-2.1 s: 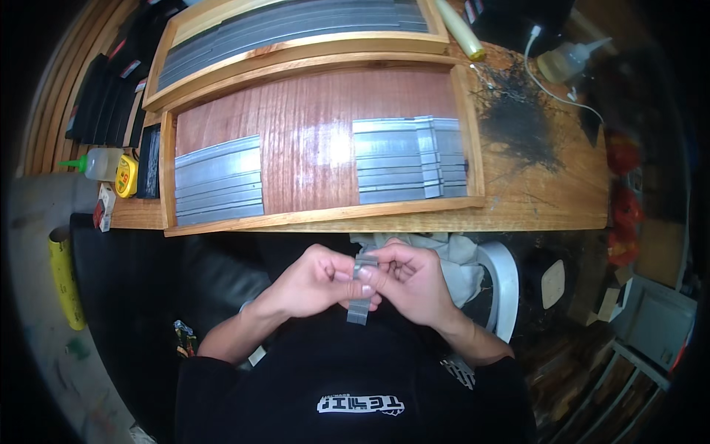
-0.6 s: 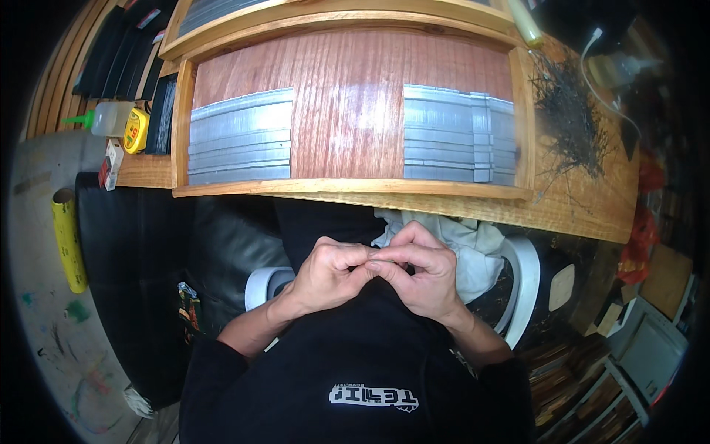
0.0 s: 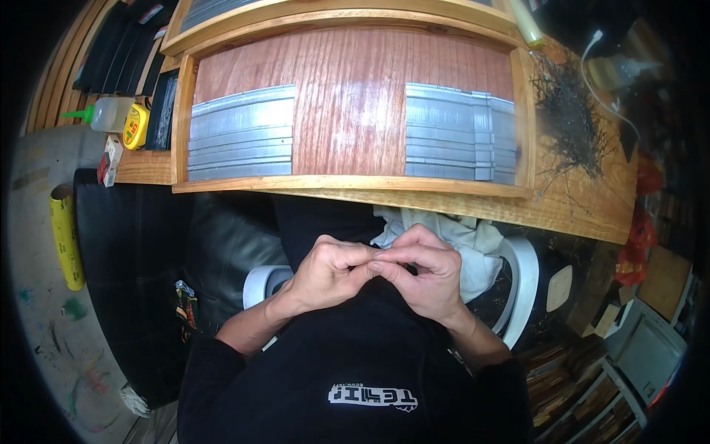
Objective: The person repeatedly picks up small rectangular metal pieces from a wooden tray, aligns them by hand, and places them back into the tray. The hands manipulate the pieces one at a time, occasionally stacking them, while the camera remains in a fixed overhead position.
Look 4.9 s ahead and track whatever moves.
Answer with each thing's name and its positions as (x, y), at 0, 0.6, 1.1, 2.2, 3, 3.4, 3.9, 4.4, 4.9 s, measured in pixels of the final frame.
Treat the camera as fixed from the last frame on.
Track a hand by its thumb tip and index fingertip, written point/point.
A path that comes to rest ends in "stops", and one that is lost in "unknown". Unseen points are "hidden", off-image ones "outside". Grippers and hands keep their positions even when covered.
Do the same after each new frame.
small stack of gray metal strips: (373, 260) (375, 260) (377, 257) hidden hidden (402, 267) (394, 266) (385, 246) (381, 256)
left hand: (381, 268)/(388, 259) (385, 266)/(390, 255) (389, 267)/(392, 253) (403, 256)/(417, 234) (412, 225)/(436, 208) (405, 241)/(428, 220) (398, 278)/(410, 268) (393, 246)/(397, 245) (375, 262)/(380, 249)

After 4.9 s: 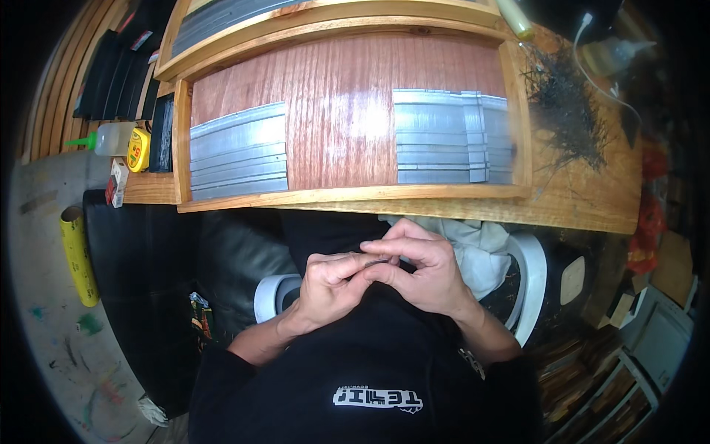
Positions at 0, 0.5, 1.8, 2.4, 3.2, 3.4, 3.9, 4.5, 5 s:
small stack of gray metal strips: (383, 262) hidden hidden (381, 265) (365, 262) (363, 268) stops
left hand: (378, 268)/(383, 255) (379, 271)/(383, 260) (382, 273)/(388, 268) (388, 275)/(380, 281) (373, 272)/(375, 266) stops

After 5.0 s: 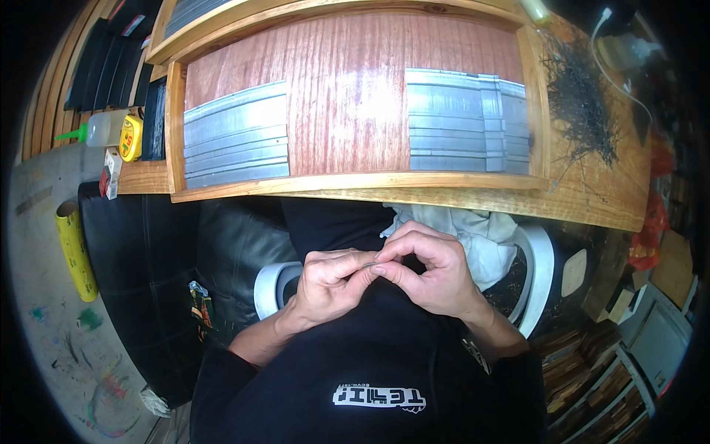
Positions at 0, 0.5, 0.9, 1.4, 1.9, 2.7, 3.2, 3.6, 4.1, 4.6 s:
small stack of gray metal strips: (372, 264) (372, 265) (369, 267) (375, 262) (376, 262) (386, 276) (378, 255) (391, 243) (405, 239) (406, 239)
left hand: (380, 269)/(385, 255) (382, 270)/(386, 257) (381, 271)/(387, 259) (383, 270)/(387, 258) (383, 269)/(386, 257) (397, 280)/(399, 278) (386, 247)/(398, 238) (397, 241)/(408, 227) (413, 240)/(421, 228) (415, 238)/(423, 230)
right hand: (376, 268)/(381, 260) (376, 269)/(378, 260) (373, 272)/(369, 261) (381, 267)/(386, 257) (383, 267)/(386, 258) (415, 237)/(420, 219) (393, 250)/(402, 222) (398, 294)/(396, 283) (389, 286)/(391, 272) (388, 291)/(390, 278)

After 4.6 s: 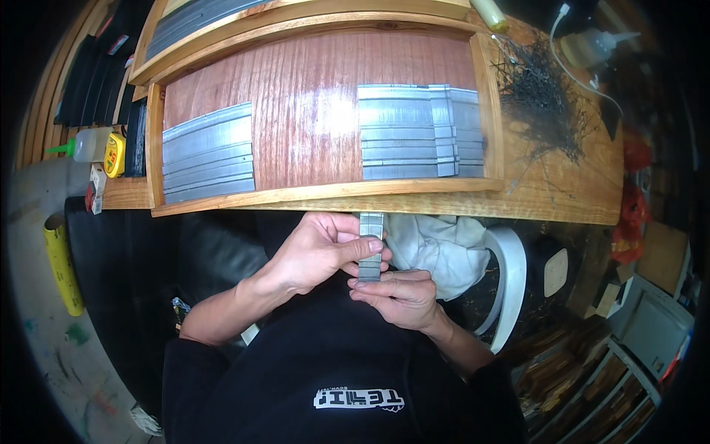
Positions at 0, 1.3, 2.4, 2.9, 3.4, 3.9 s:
small stack of gray metal strips: (371, 246) (356, 253) hidden hidden (356, 270) (351, 270)
left hand: (378, 245)/(386, 237) (364, 241)/(374, 240) (356, 273)/(362, 263) stops
right hand: (357, 298)/(357, 285) (359, 228)/(350, 226) (351, 273)/(347, 264) (351, 274)/(348, 264) stops

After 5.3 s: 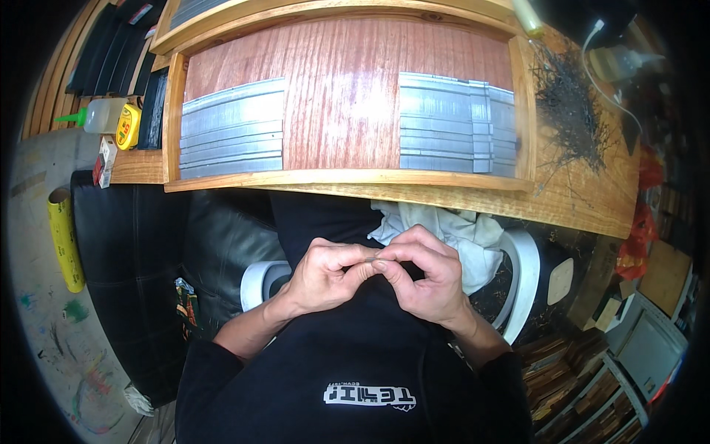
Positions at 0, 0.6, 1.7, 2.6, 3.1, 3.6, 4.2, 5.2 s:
small stack of gray metal strips: (374, 259) (376, 258) (583, 212) (591, 180) (584, 184) (589, 199) (424, 209) (381, 241)
left hand: (382, 267)/(388, 255) (383, 265)/(390, 254) (390, 240)/(400, 227) (410, 231)/(424, 218) (599, 170)/(592, 165) (576, 92)/(568, 90) (424, 208)/(446, 187) (391, 233)/(401, 232)
right hand: (375, 263)/(382, 255) (382, 260)/(388, 253) (592, 203)/(599, 199) (614, 158)/(616, 153) (607, 157)/(607, 155) (613, 181)/(613, 176) (428, 215)/(432, 199) (389, 220)/(378, 214)

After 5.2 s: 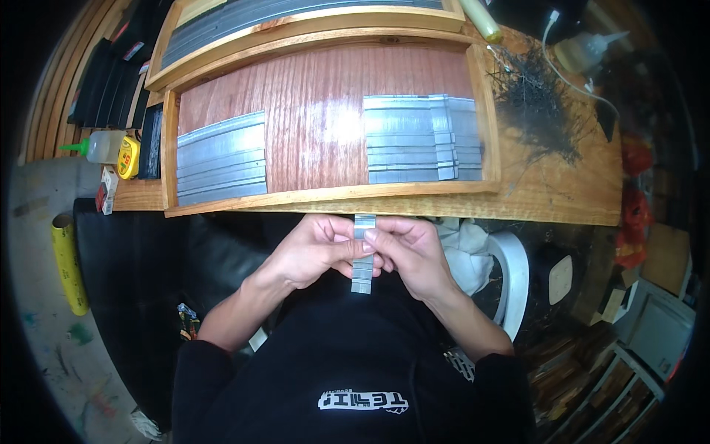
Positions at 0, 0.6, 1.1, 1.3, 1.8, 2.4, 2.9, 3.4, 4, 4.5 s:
small stack of gray metal strips: (363, 254) hidden hidden hidden hidden (355, 271) (356, 270) (357, 268) (559, 198) (409, 252)
left hand: (371, 246)/(381, 245) (358, 269)/(361, 261) (361, 273)/(362, 267) (358, 273)/(363, 266) (359, 276)/(366, 265) (361, 276)/(369, 264) (363, 275)/(368, 263) (366, 274)/(370, 262) (367, 259)/(375, 243) (397, 252)/(412, 233)
right hand: (369, 234)/(358, 230) (348, 266)/(345, 254) (353, 273)/(350, 262) (354, 274)/(350, 262) (355, 277)/(354, 262) (355, 276)/(358, 267) (360, 273)/(360, 264) (360, 272)/(362, 263) (561, 213)/(567, 203) (411, 266)/(417, 253)

